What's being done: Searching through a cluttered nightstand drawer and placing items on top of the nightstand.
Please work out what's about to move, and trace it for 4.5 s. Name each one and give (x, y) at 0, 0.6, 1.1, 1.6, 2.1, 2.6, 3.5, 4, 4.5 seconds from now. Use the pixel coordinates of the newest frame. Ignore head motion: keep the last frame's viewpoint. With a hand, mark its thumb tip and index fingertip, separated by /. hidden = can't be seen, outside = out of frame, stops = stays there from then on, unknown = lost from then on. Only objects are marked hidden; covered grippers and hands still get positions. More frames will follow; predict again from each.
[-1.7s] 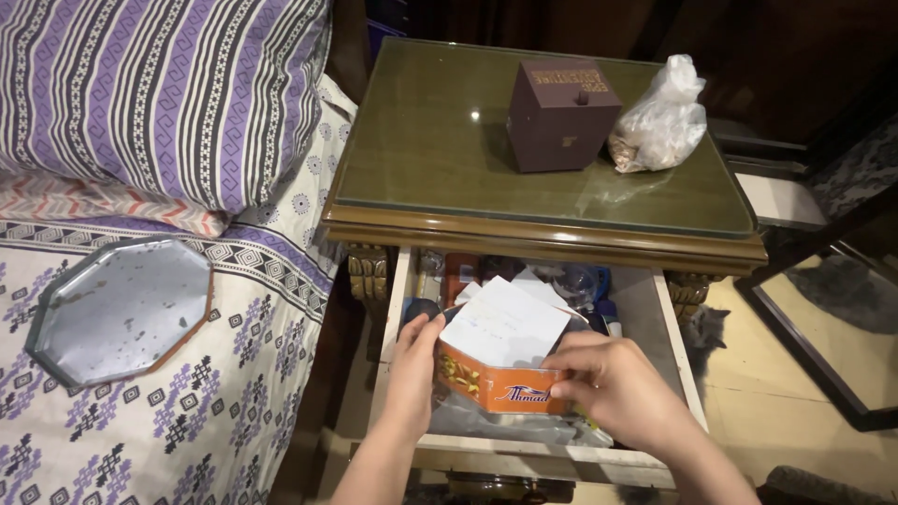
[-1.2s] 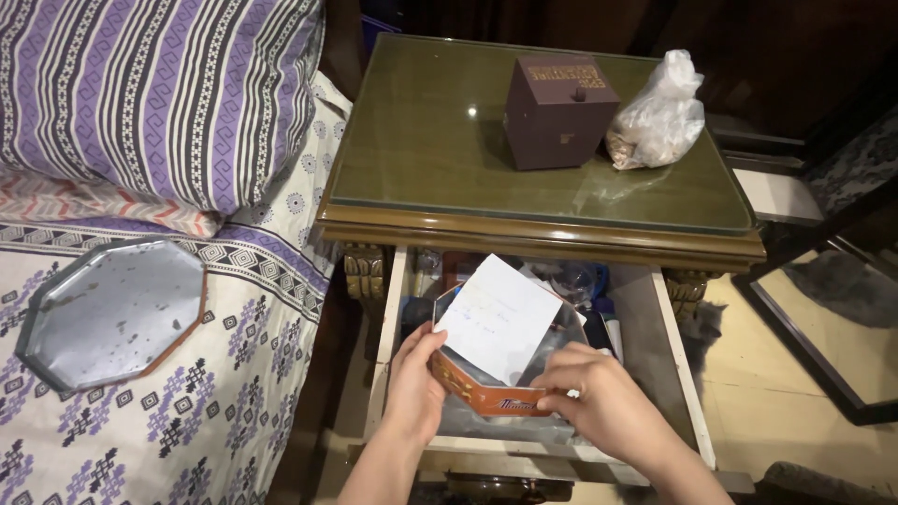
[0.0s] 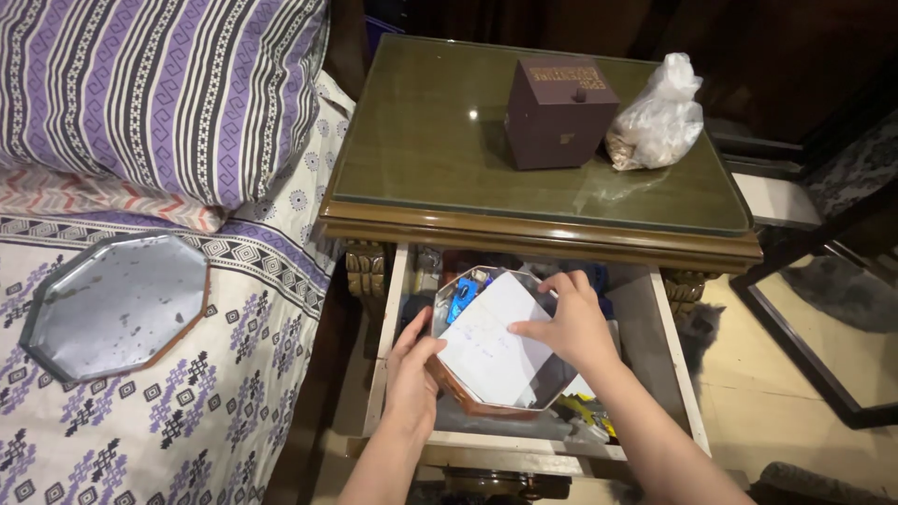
orange octagonal tin: (498, 344) (495, 338) (482, 332) (476, 328) (486, 332) (490, 335) (493, 336) (492, 334) (528, 310)
white handwritten prescription paper: (498, 341) (493, 347) (572, 276) (592, 313) (586, 373) stops
left hand: (440, 342)/(432, 310) (434, 343)/(425, 307) (420, 344)/(406, 309) (407, 349)/(399, 306) (414, 354)/(408, 305) (423, 352)/(415, 308) (428, 350)/(421, 307) (419, 344)/(416, 308) (453, 298)/(451, 272)
right hand: (514, 330)/(544, 294) (524, 331)/(545, 323) (621, 295)/(618, 295) (621, 330)/(641, 339) (604, 329)/(613, 325) (555, 297)/(552, 285) (510, 338)/(495, 322) (559, 306)/(564, 285) (602, 291)/(599, 295)

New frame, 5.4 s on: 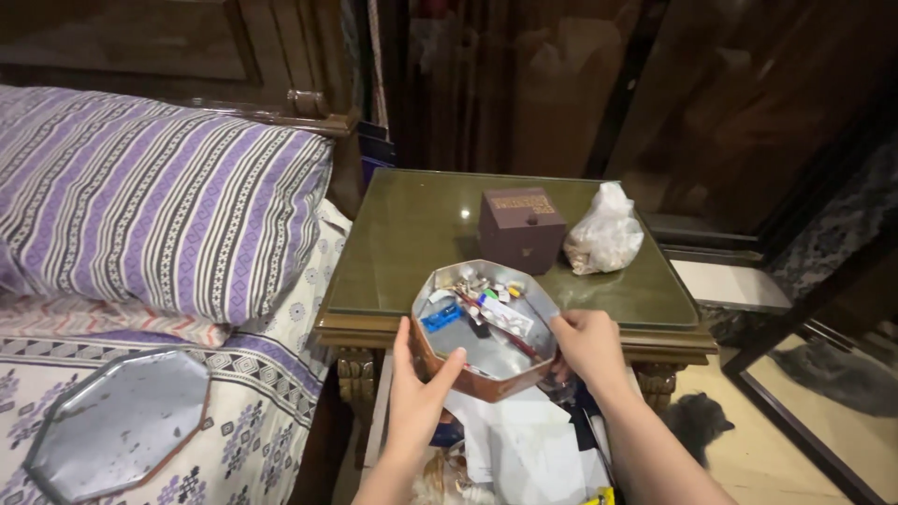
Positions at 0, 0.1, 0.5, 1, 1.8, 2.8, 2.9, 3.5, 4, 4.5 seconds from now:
orange octagonal tin: (484, 327) (471, 321) (434, 304) (424, 280) (410, 251) stops
white handwritten prescription paper: (540, 463) (540, 463) (540, 463) (540, 463) (540, 463) (540, 463) (540, 463) (540, 463) (503, 453) (467, 419)
left hand: (459, 355)/(407, 320) (450, 358)/(397, 322) (436, 358)/(367, 314) (420, 330)/(365, 297) (427, 323)/(399, 293) (455, 433)/(450, 399) (454, 439)/(452, 405) (450, 448)/(449, 421) (450, 450)/(452, 423) (459, 444)/(456, 420)
right hand: (555, 318)/(549, 331) (541, 310)/(535, 325) (501, 295)/(498, 313) (480, 273)/(483, 292) (476, 315)/(468, 300) (540, 412)/(532, 405) (544, 417)/(538, 409) (561, 463)/(548, 420) (558, 443)/(559, 427) (545, 419)/(550, 418)

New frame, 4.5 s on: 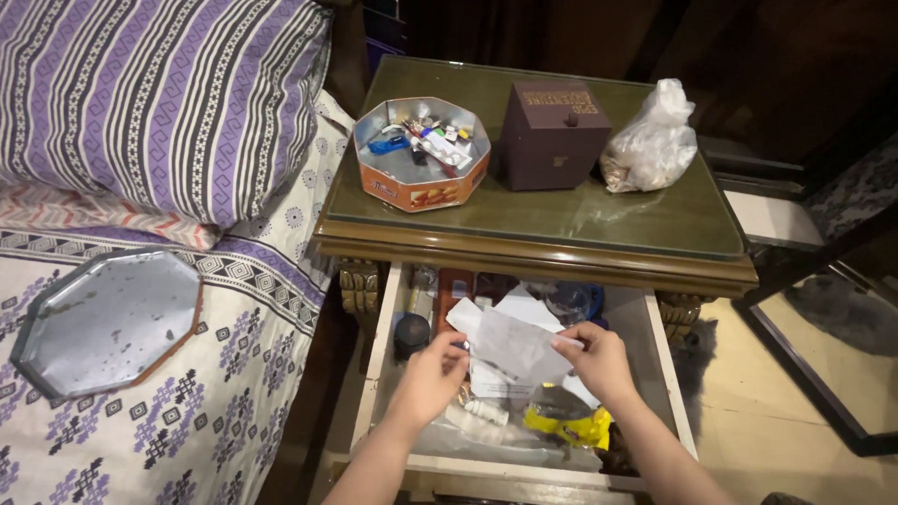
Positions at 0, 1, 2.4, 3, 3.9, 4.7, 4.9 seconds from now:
white handwritten prescription paper: (519, 346) (483, 328) (491, 339) (496, 339) (502, 341) (481, 373) (486, 378)
left hand: (465, 361)/(463, 338) (443, 342)/(429, 309) (447, 338)/(449, 344) (416, 319)/(401, 315) (415, 318)/(399, 300) (464, 346)/(460, 321) (464, 345)/(459, 319)
right hand: (554, 343)/(559, 341) (515, 387)/(508, 378) (532, 356)/(535, 349) (582, 337)/(588, 331) (581, 346)/(587, 338) (511, 369)/(508, 350) (518, 361)/(518, 358)

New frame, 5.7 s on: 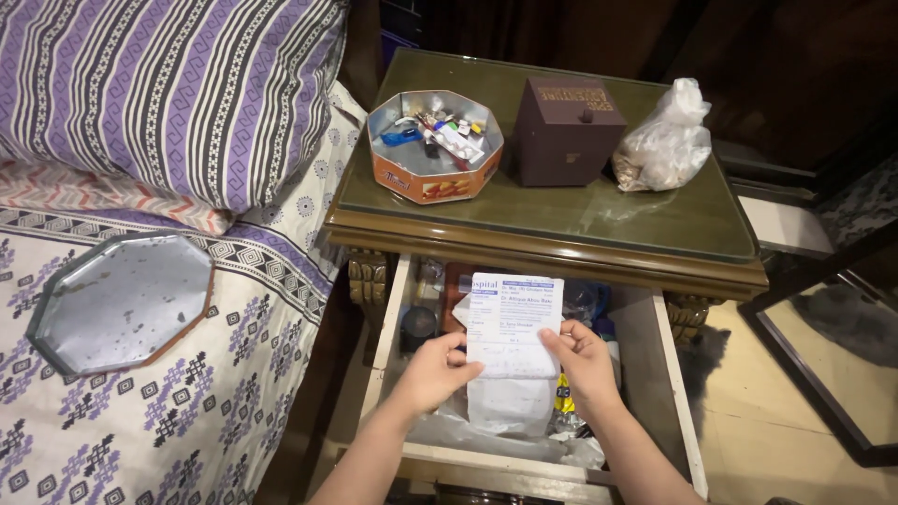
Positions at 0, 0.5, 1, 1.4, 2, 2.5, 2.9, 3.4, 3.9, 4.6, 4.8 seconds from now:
white handwritten prescription paper: (512, 352) (503, 347) (499, 338) (506, 335) (523, 333) (528, 334) (528, 336) (527, 337) (526, 344) (531, 377) (526, 379)
left hand: (480, 369)/(482, 350) (473, 357)/(476, 342) (465, 344)/(463, 322) (463, 352)/(465, 321) (478, 373)/(480, 333) (479, 390)/(488, 356) (477, 391)/(487, 354) (477, 390)/(487, 355) (477, 378)/(485, 350) (477, 352)/(490, 359) (485, 369)/(489, 357)
right hand: (545, 333)/(542, 332) (535, 345)/(533, 323) (532, 351)/(531, 319) (541, 340)/(539, 317) (556, 331)/(552, 318) stops

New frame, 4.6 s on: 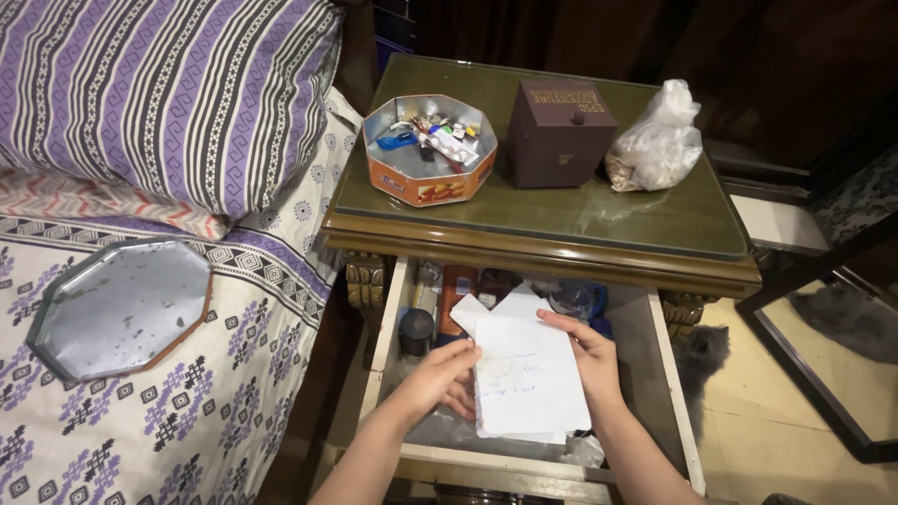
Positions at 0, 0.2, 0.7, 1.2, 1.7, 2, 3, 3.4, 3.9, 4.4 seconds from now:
white handwritten prescription paper: (530, 375) (525, 377) (514, 359) (499, 333) (517, 322) (526, 322) (689, 233) (685, 236) (684, 216) (672, 193)
knotted white plastic bag: (655, 143) (655, 143) (655, 143) (655, 143) (655, 143) (655, 143) (655, 143) (655, 143) (651, 136) (642, 125)
left hand: (476, 351)/(489, 358) (484, 368)/(488, 356) (476, 358)/(481, 345) (465, 342)/(466, 323) (468, 340)/(465, 316) (472, 341)/(462, 309) (505, 339)/(499, 288) (505, 340)/(499, 289) (495, 344)/(486, 293) (480, 345)/(471, 296)
right hand: (558, 331)/(545, 318) (558, 327)/(544, 313) (555, 331)/(553, 309) (534, 351)/(545, 316) (553, 342)/(564, 312) (565, 335)/(573, 306) (716, 271)/(733, 257) (711, 258)/(723, 248) (683, 237)/(714, 229) (659, 213)/(694, 199)

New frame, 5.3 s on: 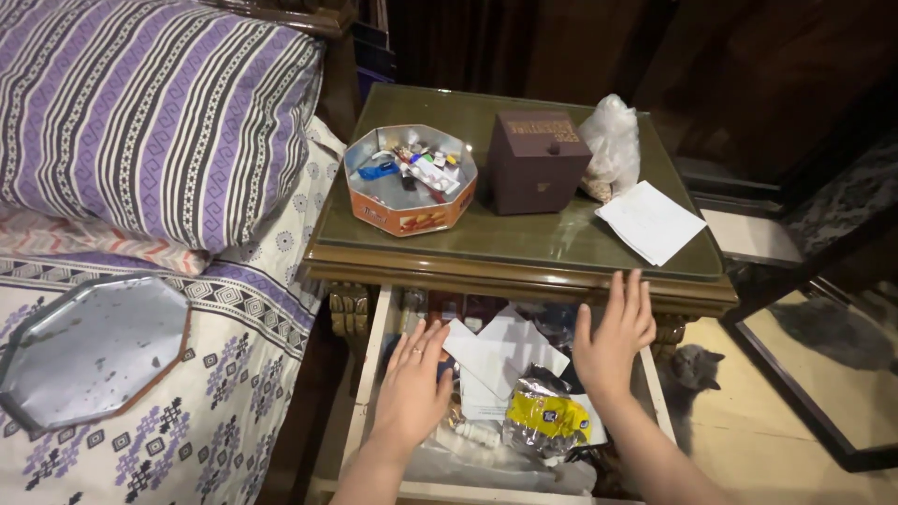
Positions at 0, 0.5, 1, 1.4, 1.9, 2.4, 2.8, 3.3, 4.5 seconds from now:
narrow folded white paper: (477, 355) (477, 355) (477, 355) (477, 355) (477, 355) (481, 371) (493, 378) (524, 391) (606, 336)
right hand: (584, 309)/(619, 274) (522, 356)/(516, 338) (496, 391)/(508, 344) (504, 392)/(507, 341) (499, 394)/(508, 345) (504, 391)/(510, 377) (503, 365)/(508, 361) (520, 363)/(528, 355) (622, 343)/(618, 334)

